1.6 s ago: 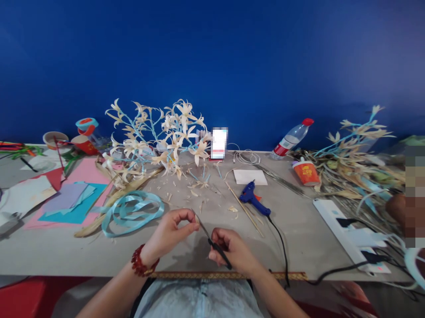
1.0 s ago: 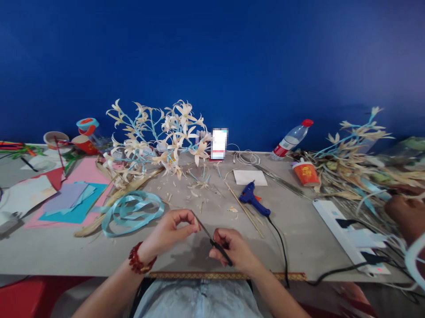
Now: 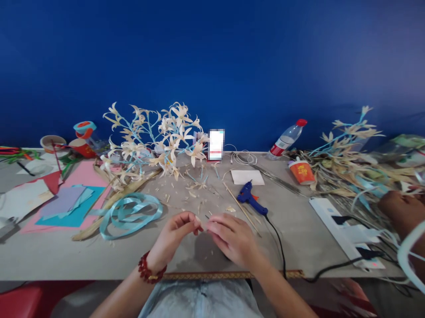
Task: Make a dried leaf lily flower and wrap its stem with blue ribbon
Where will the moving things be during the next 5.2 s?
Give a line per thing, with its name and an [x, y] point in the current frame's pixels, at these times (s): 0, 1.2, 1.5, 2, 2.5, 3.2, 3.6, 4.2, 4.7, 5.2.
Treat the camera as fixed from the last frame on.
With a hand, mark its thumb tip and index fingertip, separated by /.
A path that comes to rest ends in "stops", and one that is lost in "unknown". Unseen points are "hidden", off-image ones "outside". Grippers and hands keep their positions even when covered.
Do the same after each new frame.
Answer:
small dried leaf petal: [203, 225] [207, 225] [208, 226] [208, 224] [210, 222] [207, 223] [207, 223] [208, 221] [209, 219] [213, 217]
left hand: [200, 221]/[198, 229] [200, 224]/[204, 224] [199, 222]/[201, 229] [204, 225]/[209, 230] [200, 225]/[205, 230] [201, 226]/[205, 232] [201, 225]/[206, 230] [193, 218]/[198, 221] [196, 218]/[200, 221] [196, 217]/[200, 223]
right hand: [215, 230]/[207, 228] [214, 225]/[214, 232] [217, 227]/[215, 233] [212, 226]/[211, 229] [220, 223]/[216, 220] [213, 223]/[212, 227] [214, 223]/[212, 225] [218, 223]/[216, 226] [218, 222]/[215, 226] [222, 218]/[218, 222]

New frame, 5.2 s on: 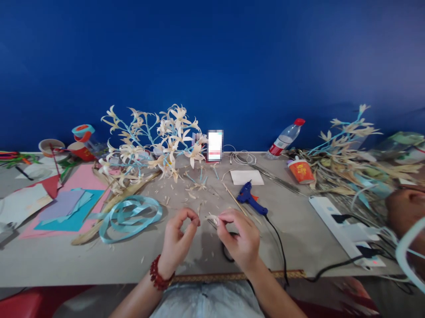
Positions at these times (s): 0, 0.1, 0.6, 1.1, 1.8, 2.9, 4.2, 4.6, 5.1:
small dried leaf petal: [212, 218] [208, 218] [208, 219] [208, 222] [212, 222] [212, 222] [205, 231] [208, 241] [209, 240]
left hand: [196, 219]/[200, 224] [200, 222]/[203, 222] [199, 220]/[203, 223] [202, 225]/[207, 229] [200, 224]/[204, 229] [200, 223]/[204, 228] [203, 230]/[205, 234] [206, 239]/[202, 245] [206, 235]/[203, 241]
right hand: [221, 220]/[217, 223] [219, 220]/[215, 225] [219, 221]/[215, 225] [214, 220]/[212, 225] [224, 217]/[221, 217] [225, 218]/[222, 217] [209, 232]/[211, 238] [210, 242]/[214, 244] [211, 240]/[216, 243]

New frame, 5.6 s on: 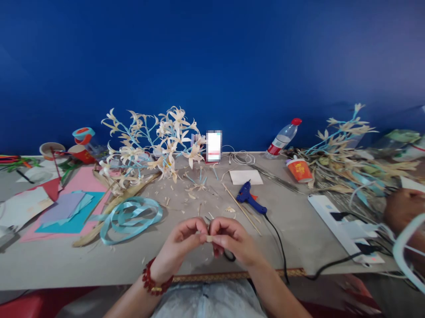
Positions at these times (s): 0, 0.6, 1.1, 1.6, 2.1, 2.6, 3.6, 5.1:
right hand: [210, 238]/[215, 241] [217, 234]/[216, 236] [212, 233]/[214, 235] [211, 235]/[216, 238] [208, 237]/[212, 237] [212, 231]/[212, 233] [208, 233]/[213, 236] [213, 228]/[213, 233]

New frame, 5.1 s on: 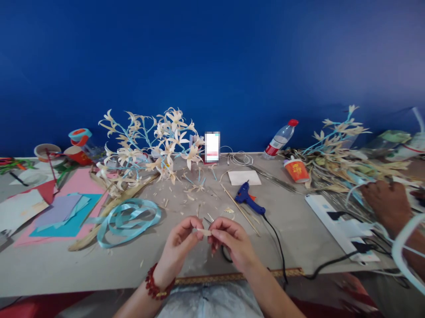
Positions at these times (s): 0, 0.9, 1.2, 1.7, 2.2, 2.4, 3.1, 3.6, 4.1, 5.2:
small dried leaf petal: [205, 232] [206, 233] [204, 235] [204, 235] [207, 241] [207, 245] [197, 221] [200, 214] stops
left hand: [202, 231]/[201, 234] [198, 231]/[196, 239] [199, 230]/[200, 232] [196, 228]/[199, 234] [206, 238]/[203, 243] [209, 244]/[204, 248] [197, 222]/[196, 227] [198, 214]/[197, 218] [202, 213]/[201, 218] [202, 212]/[200, 217]
right hand: [212, 229]/[212, 235] [211, 230]/[214, 237] [208, 234]/[211, 239] [208, 232]/[211, 239] [210, 237]/[212, 241] [207, 238]/[210, 240] [235, 250]/[233, 241] [225, 251]/[224, 248] [217, 257]/[217, 255] [217, 248]/[220, 254]

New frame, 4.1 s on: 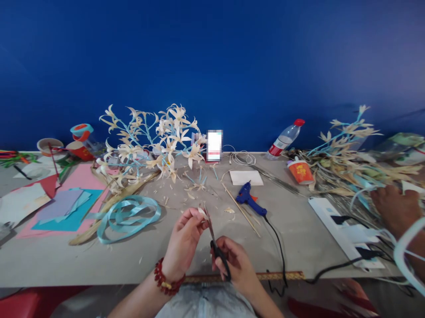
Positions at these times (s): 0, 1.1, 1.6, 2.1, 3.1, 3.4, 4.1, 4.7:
black-handled scissors: [214, 242] [217, 240] [221, 245] [219, 244] [219, 244] [221, 243] [226, 236] [225, 232]
small dried leaf petal: [203, 213] [203, 211] [205, 214] [205, 214] [205, 214] [205, 214] [199, 219] [188, 225]
left hand: [202, 213]/[200, 218] [202, 212]/[200, 217] [206, 214]/[205, 220] [207, 216]/[205, 221] [207, 216]/[204, 222] [206, 215]/[205, 220] [200, 222]/[197, 225] [191, 190]/[191, 187]
right hand: [216, 258]/[216, 256] [217, 249]/[219, 255] [217, 259]/[227, 259] [215, 257]/[225, 259] [216, 257]/[225, 259] [218, 254]/[227, 259] [237, 248]/[237, 243] [235, 246]/[234, 242]

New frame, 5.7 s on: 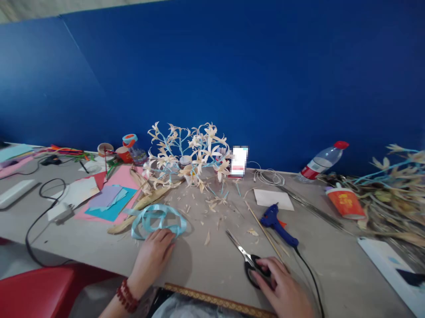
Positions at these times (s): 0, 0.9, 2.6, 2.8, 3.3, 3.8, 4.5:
light blue satin ribbon: [158, 222] [162, 220] [174, 224] [175, 234] [175, 234] [152, 222] [154, 225]
long thin dried leaf strip: hidden hidden hidden [234, 233] [237, 246] [327, 244] [260, 233]
left hand: [173, 241]/[178, 236] [176, 222]/[177, 213] [180, 244]/[185, 243] [218, 252]/[216, 267] [205, 260]/[209, 263] [157, 232]/[162, 221] [235, 250]/[236, 252]
right hand: [256, 270]/[257, 265] [257, 267]/[257, 264] [244, 263]/[242, 258] [223, 253]/[225, 253] [244, 241]/[239, 245] [327, 240]/[323, 245] [250, 234]/[247, 243]

